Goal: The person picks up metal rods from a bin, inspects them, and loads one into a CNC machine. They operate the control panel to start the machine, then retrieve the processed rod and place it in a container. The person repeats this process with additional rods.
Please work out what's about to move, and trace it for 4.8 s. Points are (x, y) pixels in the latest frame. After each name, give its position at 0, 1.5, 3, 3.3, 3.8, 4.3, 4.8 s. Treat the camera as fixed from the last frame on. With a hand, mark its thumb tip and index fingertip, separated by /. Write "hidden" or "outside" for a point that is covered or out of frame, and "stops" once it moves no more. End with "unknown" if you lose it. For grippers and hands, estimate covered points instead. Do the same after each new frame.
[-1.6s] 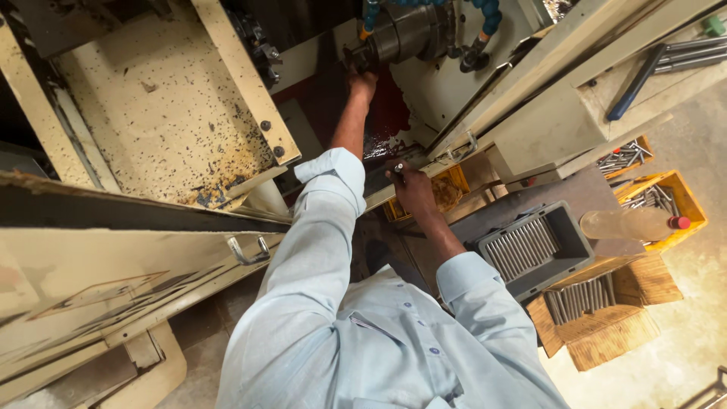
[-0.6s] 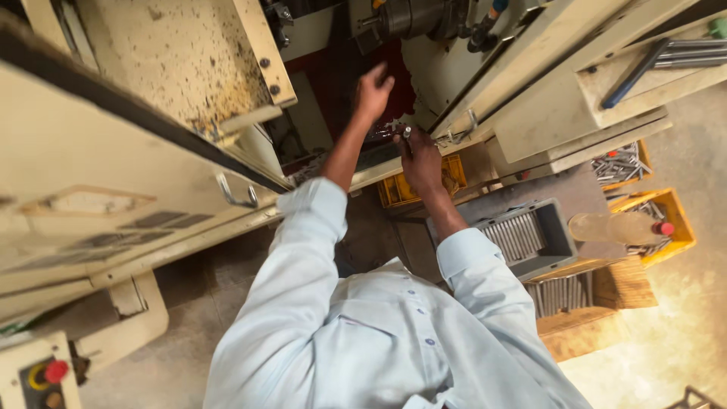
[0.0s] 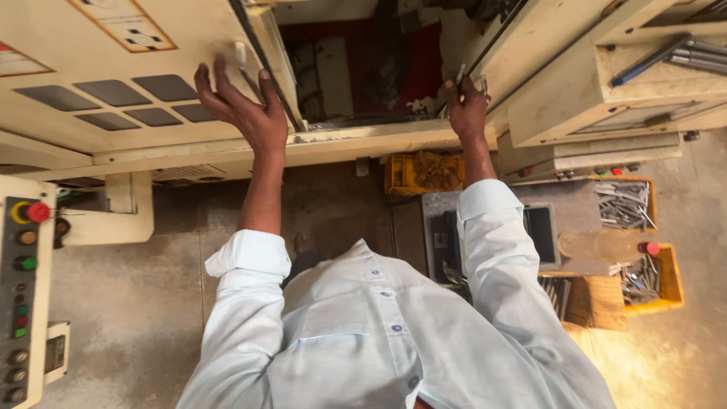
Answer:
short metal rod: (460, 75) (282, 128) (119, 224) (135, 209) (187, 199) (287, 161) (274, 140)
cream sliding machine door with windows and orange caution labels: (534, 51) (441, 2) (416, 40) stops
left hand: (259, 75)/(223, 61) (274, 50)/(277, 72) (39, 242)/(21, 231) (107, 207)/(103, 203) (172, 193)/(166, 188) (253, 120)/(247, 108) (51, 198)/(1, 197)
right hand: (447, 75)/(448, 69) (258, 128)/(262, 134) (105, 236)/(123, 226) (130, 219)/(141, 209) (182, 206)/(181, 198) (277, 166)/(281, 160) (264, 145)/(264, 141)

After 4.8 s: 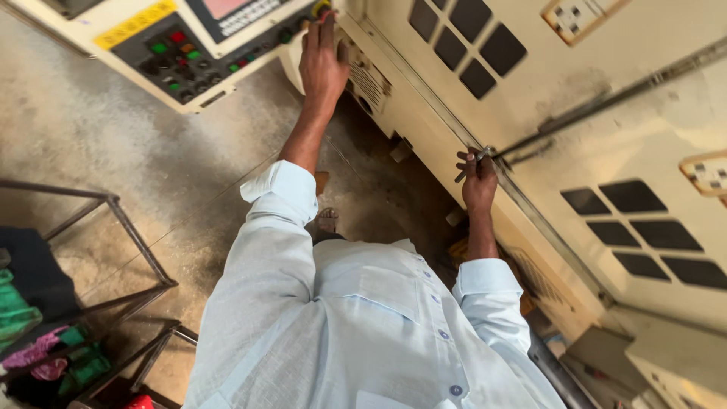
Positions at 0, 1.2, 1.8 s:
short metal rod: (479, 156) (473, 179) (469, 150)
cream sliding machine door with windows and red warning labels: (534, 51) (491, 51) (443, 1)
left hand: (346, 32)/(332, 1) (567, 72)/(568, 56) outside
right hand: (472, 151)/(470, 147) (465, 174)/(468, 168) (465, 149)/(467, 145)

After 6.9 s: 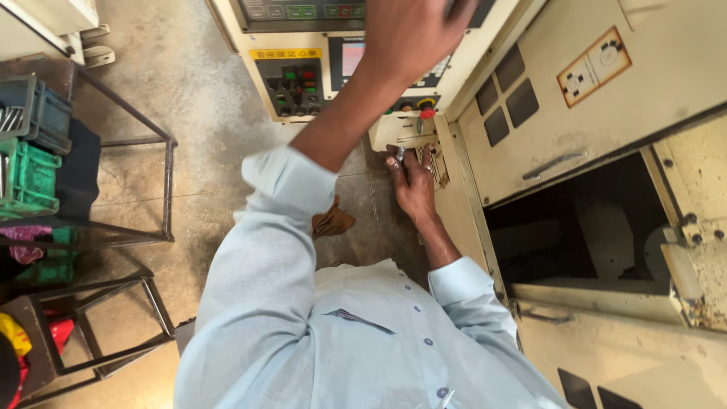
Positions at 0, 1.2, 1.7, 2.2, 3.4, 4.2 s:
short metal rod: (400, 156) (406, 165) (409, 170) (412, 175) (485, 216) (440, 198)
right hand: (390, 159)/(390, 148) (397, 168)/(397, 159) (399, 172)/(400, 162) (402, 177)/(402, 167) (477, 210)/(478, 202) (432, 194)/(433, 187)

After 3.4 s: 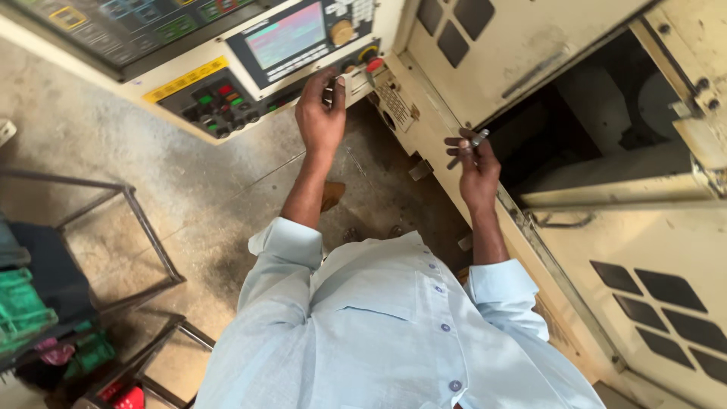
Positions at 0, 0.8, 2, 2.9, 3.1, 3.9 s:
short metal rod: (473, 143) (421, 144) (405, 141) (453, 159) (493, 166) (581, 39)
left hand: (342, 81)/(335, 70) (260, 126)/(255, 126) (288, 108)/(287, 119) (419, 112)/(407, 120) (490, 119)/(472, 120) (500, 52)/(491, 54)
right hand: (462, 141)/(460, 131) (411, 144)/(409, 134) (393, 143)/(392, 134) (445, 156)/(445, 147) (484, 164)/(484, 155) (580, 15)/(592, 13)

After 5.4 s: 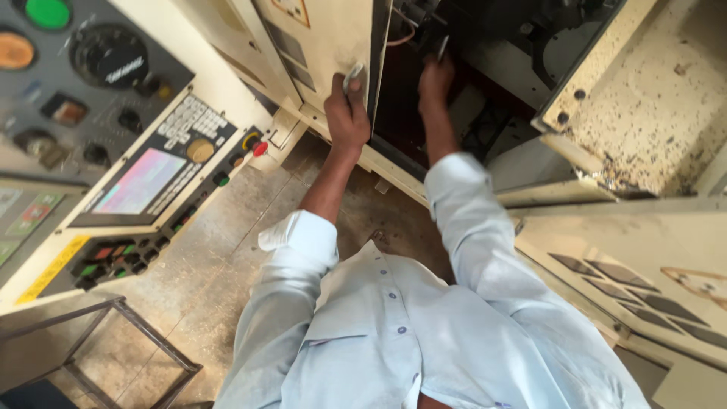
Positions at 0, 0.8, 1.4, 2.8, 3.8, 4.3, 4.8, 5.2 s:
short metal rod: (442, 49) (428, 127) (450, 145) (508, 187) (507, 187) (508, 190) (433, 244) (362, 269)
cream sliding machine door with windows and red warning labels: (324, 45) (366, 109) (408, 126) (461, 123) (466, 96) stops
left hand: (354, 79)/(356, 85) (275, 173)/(259, 162) (227, 164)/(217, 146) (223, 162)/(215, 151) unknown
right hand: (428, 39)/(434, 24) (403, 114)/(411, 103) (444, 145)/(450, 131) (499, 185)/(503, 174) (499, 186)/(504, 175) (501, 187)/(505, 175) (419, 246)/(413, 227) (344, 280)/(332, 264)

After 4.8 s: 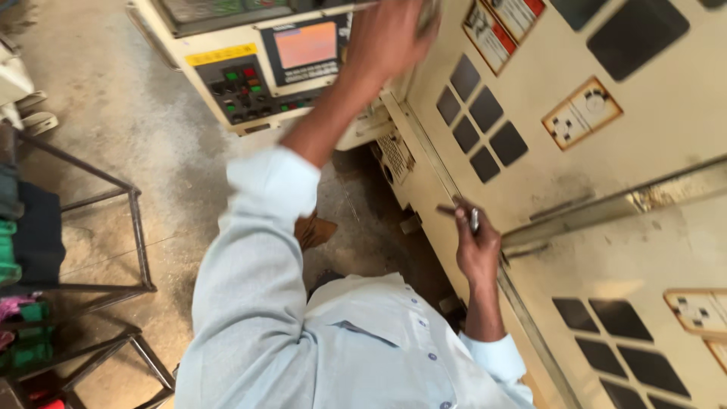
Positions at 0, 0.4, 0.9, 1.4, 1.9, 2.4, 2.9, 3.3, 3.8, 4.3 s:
short metal rod: (474, 219) (410, 206) (360, 194) (329, 183) (362, 182) (405, 200) (418, 150) (414, 16) outside outside
right hand: (463, 212)/(462, 201) (394, 204)/(386, 195) (338, 193)/(332, 185) (307, 181)/(304, 173) (342, 175)/(340, 166) (388, 187)/(388, 177) (401, 138)/(403, 124) outside outside outside

